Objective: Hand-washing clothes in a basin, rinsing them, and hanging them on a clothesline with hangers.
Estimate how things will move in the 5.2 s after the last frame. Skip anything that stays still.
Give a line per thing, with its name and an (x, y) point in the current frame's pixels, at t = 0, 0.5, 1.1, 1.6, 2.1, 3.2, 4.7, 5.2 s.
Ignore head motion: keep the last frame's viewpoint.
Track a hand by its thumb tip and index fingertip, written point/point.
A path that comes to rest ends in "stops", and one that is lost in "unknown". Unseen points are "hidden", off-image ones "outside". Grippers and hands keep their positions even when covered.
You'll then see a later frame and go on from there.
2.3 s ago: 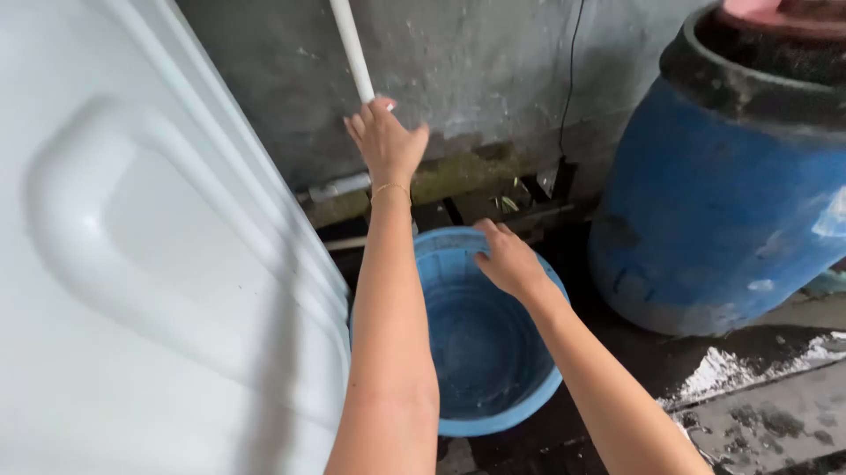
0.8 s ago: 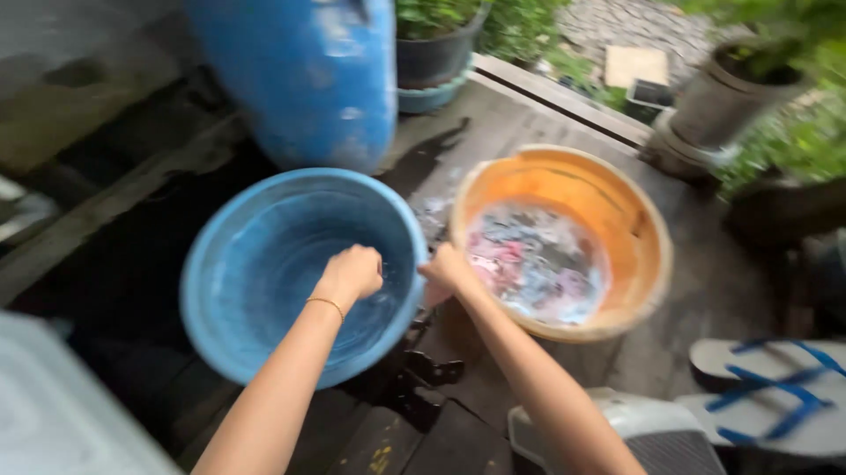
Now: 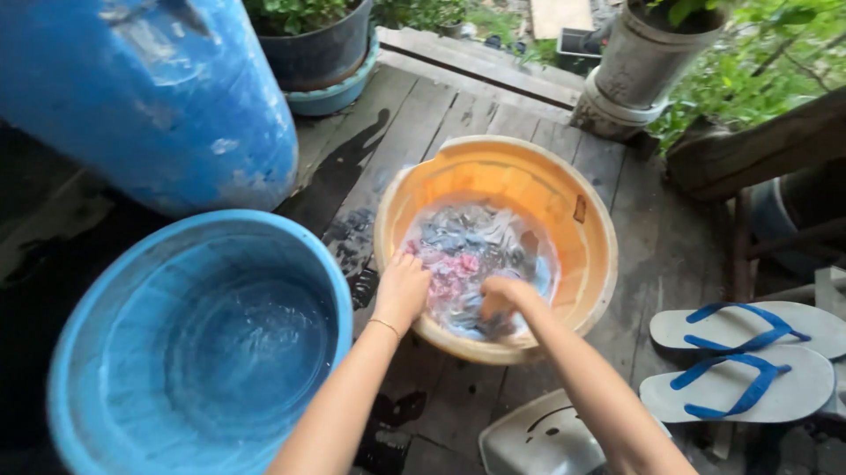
small light blue garment: hidden hidden hidden (475, 305) (496, 250) (495, 250) (499, 245) (482, 244)
left hand: (425, 284)/(421, 282) (436, 273)/(432, 272) (439, 272)/(431, 275) (441, 308)/(433, 295) (468, 255)/(471, 255) (475, 253)/(487, 235) (477, 229)/(485, 233) (474, 217)/(479, 236)
right hand: (485, 323)/(481, 307) (479, 277)/(482, 260) (467, 336)/(471, 336) (500, 340)/(492, 336) (510, 254)/(511, 252) (524, 243)/(522, 236) (537, 232)/(527, 233) (483, 244)/(488, 256)

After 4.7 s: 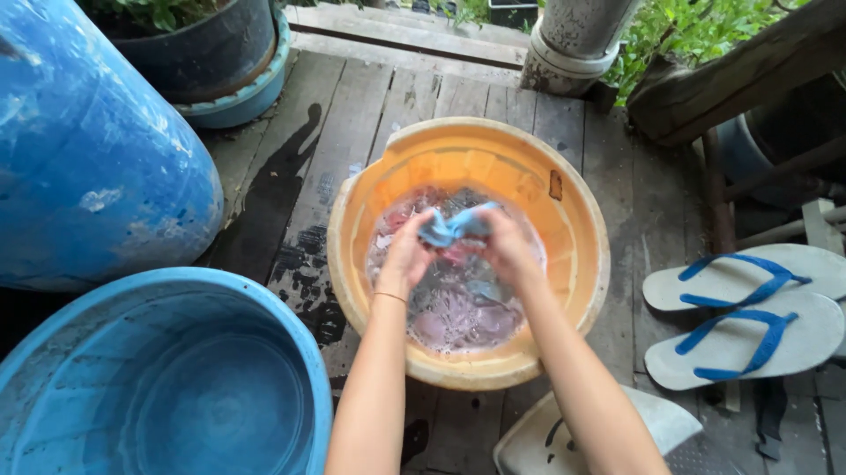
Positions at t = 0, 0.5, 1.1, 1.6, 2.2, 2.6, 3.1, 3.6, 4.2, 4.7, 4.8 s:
small light blue garment: (452, 227) (434, 230) (444, 236) (433, 258) (430, 267) (432, 274) (454, 212) (468, 229) (479, 178) (454, 196) (454, 198)
grey-blue garment: (465, 202) (465, 202) (465, 202) (465, 202) (482, 199) (462, 186) stops
left hand: (426, 213)/(435, 216) (419, 203)/(428, 221) (430, 217)/(441, 235) (435, 245)/(428, 234) (442, 237)/(441, 226) (412, 260)/(413, 259) (425, 207)/(449, 227) (432, 212)/(438, 225) (468, 154)/(481, 183) (447, 186)/(449, 191) (442, 185)/(448, 203)
right hand: (488, 205)/(478, 208) (435, 230)/(443, 242) (453, 205)/(469, 214) (465, 251)/(460, 242) (504, 168)/(499, 171) (456, 270)/(455, 265) (485, 161)/(473, 165) (525, 183)/(512, 177) (504, 181)/(489, 186) (468, 174)/(456, 181) (466, 175)/(455, 196)

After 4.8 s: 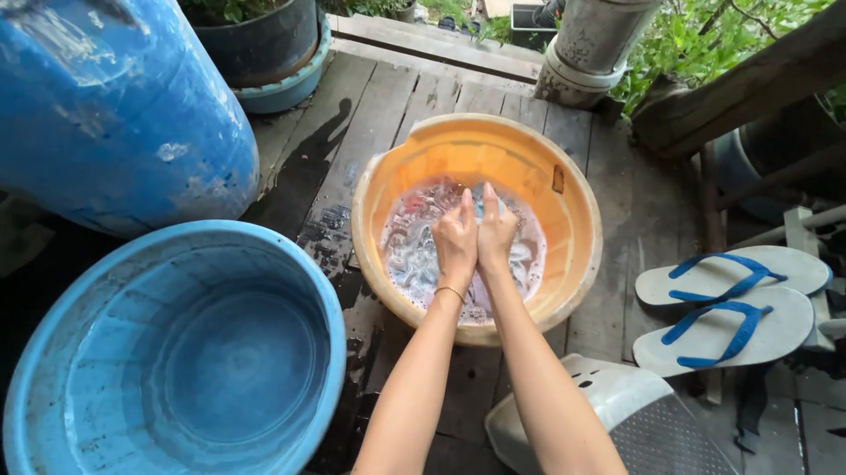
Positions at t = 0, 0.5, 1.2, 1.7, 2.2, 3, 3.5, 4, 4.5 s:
small light blue garment: (477, 210) (474, 218) (271, 281) (265, 341) (234, 328) (189, 338) (233, 346) (259, 299) (262, 330)
left hand: (468, 196)/(472, 214) (466, 205)/(466, 227) (257, 272)/(271, 271) (265, 368)/(257, 357) (238, 353)/(227, 336) (183, 357)/(186, 351) (206, 355)/(208, 344) (226, 358)/(227, 350) (243, 342)/(243, 334)
right hand: (491, 188)/(478, 208) (481, 206)/(468, 215) (264, 286)/(251, 277) (299, 383)/(263, 349) (265, 373)/(234, 353) (212, 412)/(201, 375) (265, 361)/(232, 346) (276, 350)/(239, 329) (295, 339)/(259, 340)

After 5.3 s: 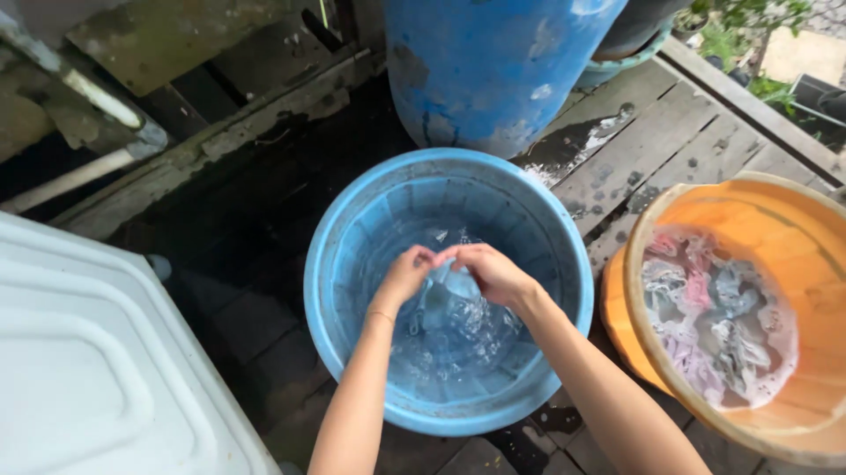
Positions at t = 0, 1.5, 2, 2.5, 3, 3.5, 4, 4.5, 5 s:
small light blue garment: (447, 290) (432, 288) (428, 290) (445, 266) (435, 284) (422, 263) (393, 272) (399, 264) (448, 273)
left hand: (432, 261)/(433, 256) (391, 285)/(379, 279) (428, 254)/(454, 270) (432, 239)/(447, 241) (413, 249)/(409, 262) (380, 274)/(381, 277) (375, 271)/(376, 272) (380, 276)/(382, 279) (408, 283)/(407, 268)
right hand: (453, 271)/(436, 267) (473, 295)/(468, 290) (446, 288)/(427, 274) (443, 251)/(454, 255) (448, 252)/(459, 244) (404, 322)/(389, 297) (405, 316)/(382, 297) (403, 299)/(385, 264) (456, 264)/(453, 246)

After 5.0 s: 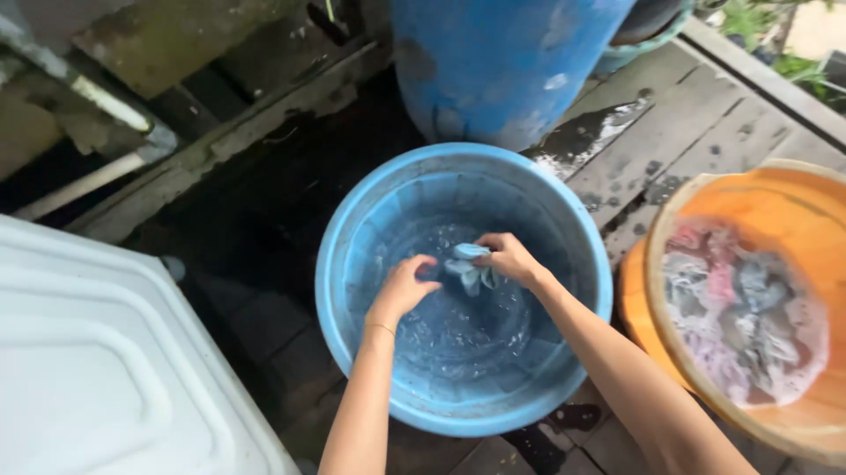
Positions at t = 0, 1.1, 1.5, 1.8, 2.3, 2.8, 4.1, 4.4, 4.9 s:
small light blue garment: (469, 265) (469, 276) (481, 262) (494, 276) (488, 257) (454, 268) (545, 231) (485, 226) (457, 197)
left hand: (429, 276)/(428, 261) (429, 242)/(429, 235) (405, 260)/(409, 227) (457, 271)/(465, 247) (461, 258)/(449, 252) (438, 250)/(446, 250) (503, 231)/(524, 206) (471, 213)/(467, 219) (478, 205)/(466, 179)
right hand: (478, 256)/(475, 238) (487, 299)/(471, 263) (531, 296)/(506, 238) (510, 283)/(487, 250) (512, 238)/(504, 244) (505, 270)/(494, 248) (535, 234)/(513, 225) (474, 237)/(491, 231) (478, 208)/(460, 167)

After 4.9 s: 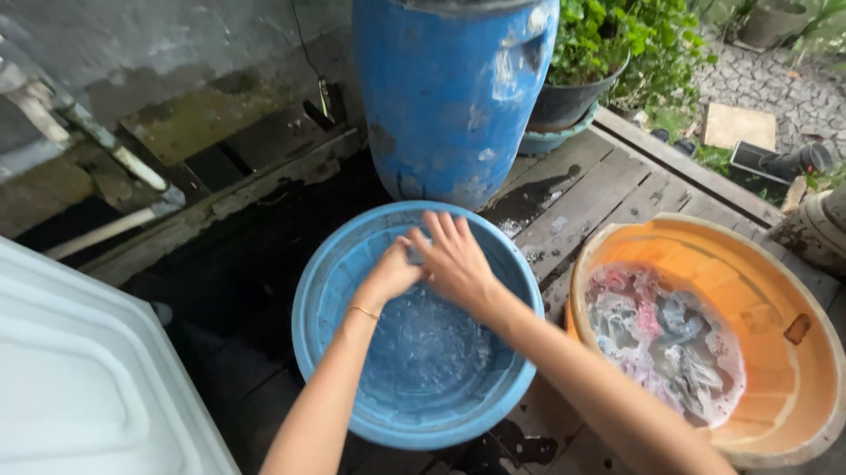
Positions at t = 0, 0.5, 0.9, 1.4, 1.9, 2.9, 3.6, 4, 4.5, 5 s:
small light blue garment: (415, 256) (443, 252) (467, 272) (436, 298) (439, 311) (454, 217) hidden hidden hidden hidden
left hand: (435, 264)/(425, 243) (464, 272)/(447, 245) (456, 269)/(452, 269) (423, 304)/(421, 302) (441, 328)/(426, 330) (477, 240)/(434, 239) unknown
right hand: (429, 263)/(412, 231) (457, 260)/(444, 245) (460, 302)/(452, 305) (440, 306)/(444, 300) (439, 300)/(448, 295) (455, 207)/(459, 191) unknown

